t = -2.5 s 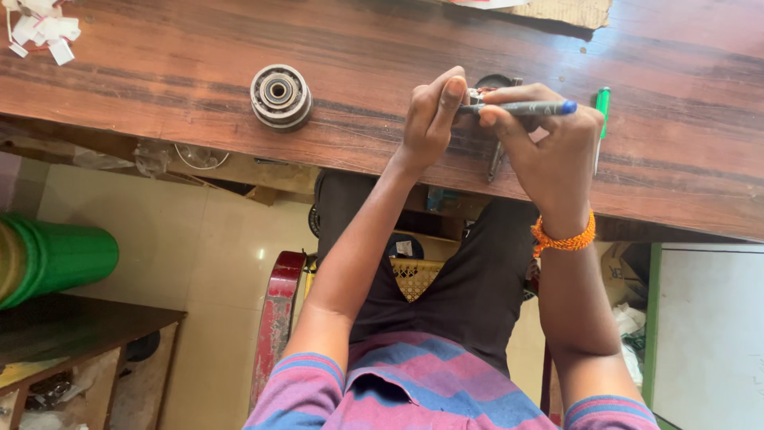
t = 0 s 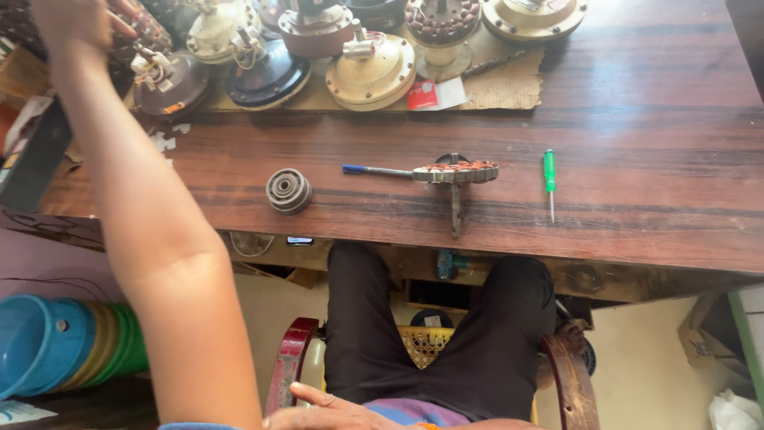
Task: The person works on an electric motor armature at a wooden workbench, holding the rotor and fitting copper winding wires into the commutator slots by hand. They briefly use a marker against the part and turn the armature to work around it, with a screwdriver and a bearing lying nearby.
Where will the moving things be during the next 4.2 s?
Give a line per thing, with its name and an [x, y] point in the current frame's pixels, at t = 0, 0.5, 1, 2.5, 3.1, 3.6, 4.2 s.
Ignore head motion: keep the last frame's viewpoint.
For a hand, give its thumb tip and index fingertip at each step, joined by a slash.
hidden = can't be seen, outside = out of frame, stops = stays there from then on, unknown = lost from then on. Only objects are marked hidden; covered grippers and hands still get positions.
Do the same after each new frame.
right hand: [307, 415]/[277, 381] outside/[285, 393] [492, 237]/[491, 214] [452, 203]/[462, 192] [480, 187]/[478, 194] [483, 143]/[488, 142] [530, 156]/[538, 161]

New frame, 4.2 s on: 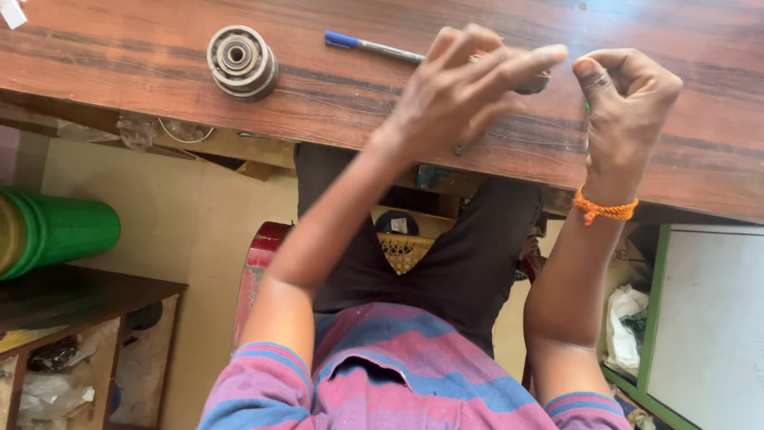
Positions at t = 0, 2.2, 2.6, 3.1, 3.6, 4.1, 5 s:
copper-wound motor armature: [504, 72] [489, 78] [487, 60] [488, 59] [496, 69] [496, 71] [482, 63]
left hand: [518, 112]/[541, 65] [491, 93]/[516, 82] [479, 92]/[482, 86] [482, 84]/[474, 88] [494, 98]/[523, 12] [491, 97]/[506, 82] [472, 82]/[457, 88]
right hand: [574, 56]/[580, 64] [510, 106]/[506, 99] [508, 117]/[513, 103] [514, 36]/[521, 36] [537, 33]/[542, 33] [489, 109]/[489, 107] [502, 34]/[509, 34]

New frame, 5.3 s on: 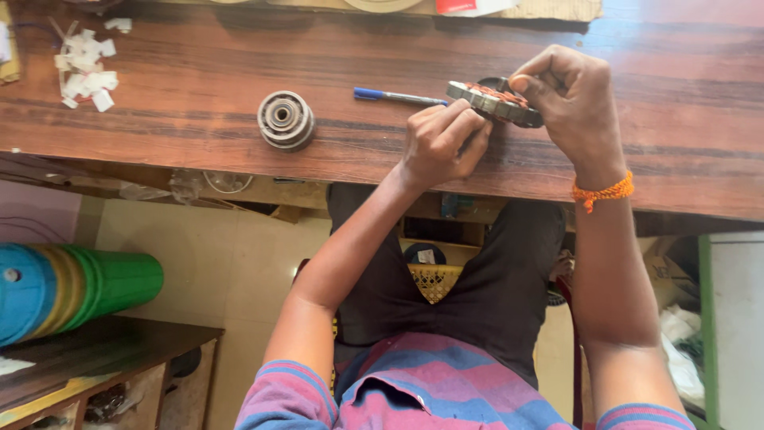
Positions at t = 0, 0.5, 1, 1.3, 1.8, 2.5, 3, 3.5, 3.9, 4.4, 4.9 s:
left hand: [486, 124]/[474, 129] [485, 125]/[473, 130] [500, 142]/[511, 105] [496, 132]/[507, 98] [499, 127]/[511, 101] [480, 134]/[496, 128] [481, 132]/[481, 137] [484, 139]/[485, 142] stops
right hand: [513, 79]/[518, 79] [505, 70]/[509, 75] [545, 83]/[549, 85] [531, 136]/[537, 134] [493, 154]/[497, 148] [488, 161]/[488, 153] [521, 153]/[512, 143] [537, 153]/[525, 151] [510, 148]/[521, 131] [502, 155]/[500, 153] [517, 153]/[520, 134]

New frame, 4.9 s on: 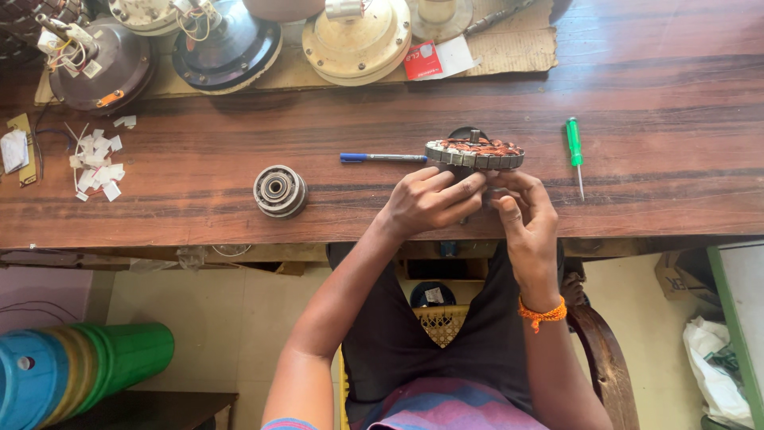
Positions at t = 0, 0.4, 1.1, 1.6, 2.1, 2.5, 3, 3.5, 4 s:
left hand: [469, 192]/[467, 196] [476, 201]/[470, 194] [474, 193]/[477, 191] [473, 178]/[459, 188] [488, 185]/[498, 167] [489, 183]/[500, 164] [490, 173]/[495, 154] [489, 188]/[490, 185] [474, 173]/[461, 187]
right hand: [499, 199]/[500, 179] [493, 211]/[488, 197] [508, 217]/[502, 207] [491, 139]/[497, 140] [523, 126]/[527, 124] [521, 198]/[521, 195] [535, 182]/[534, 182] [502, 210]/[501, 205] [495, 136]/[500, 140]

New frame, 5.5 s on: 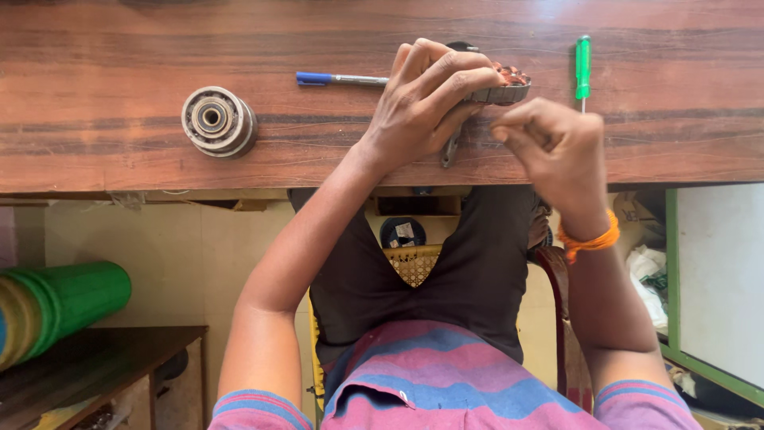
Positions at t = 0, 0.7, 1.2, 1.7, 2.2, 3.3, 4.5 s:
left hand: [486, 108]/[497, 76] [461, 102]/[449, 114] [466, 99]/[457, 108] [489, 114]/[495, 71] [483, 121]/[492, 122] [492, 113]/[508, 90] [487, 117]/[500, 102]
right hand: [496, 127]/[496, 123] [518, 101]/[528, 108] [497, 29]/[506, 33] [530, 112]/[540, 119] [491, 152]/[495, 151] [530, 54]/[533, 55] [506, 130]/[501, 127]

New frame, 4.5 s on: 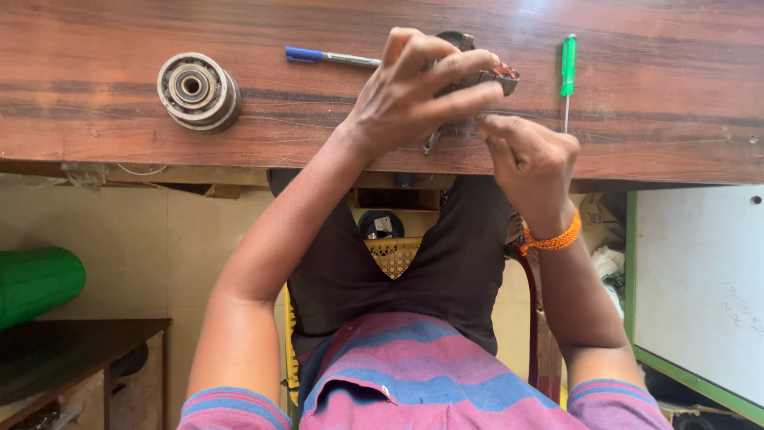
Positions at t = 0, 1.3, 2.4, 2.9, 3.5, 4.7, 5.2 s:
copper-wound motor armature: [466, 72] [461, 65] [453, 69] [453, 70] [462, 80] [444, 68] [460, 71]
left hand: [473, 105]/[488, 89] [471, 104]/[476, 92] [449, 91]/[434, 103] [439, 92]/[425, 107] [465, 100]/[468, 67] [443, 93]/[425, 107] [465, 107]/[473, 91]
right hand: [490, 120]/[486, 116] [507, 55]/[514, 59] [496, 59]/[501, 64] [478, 42]/[480, 38] [531, 86]/[532, 83] [467, 47]/[471, 50] [504, 59]/[505, 57]

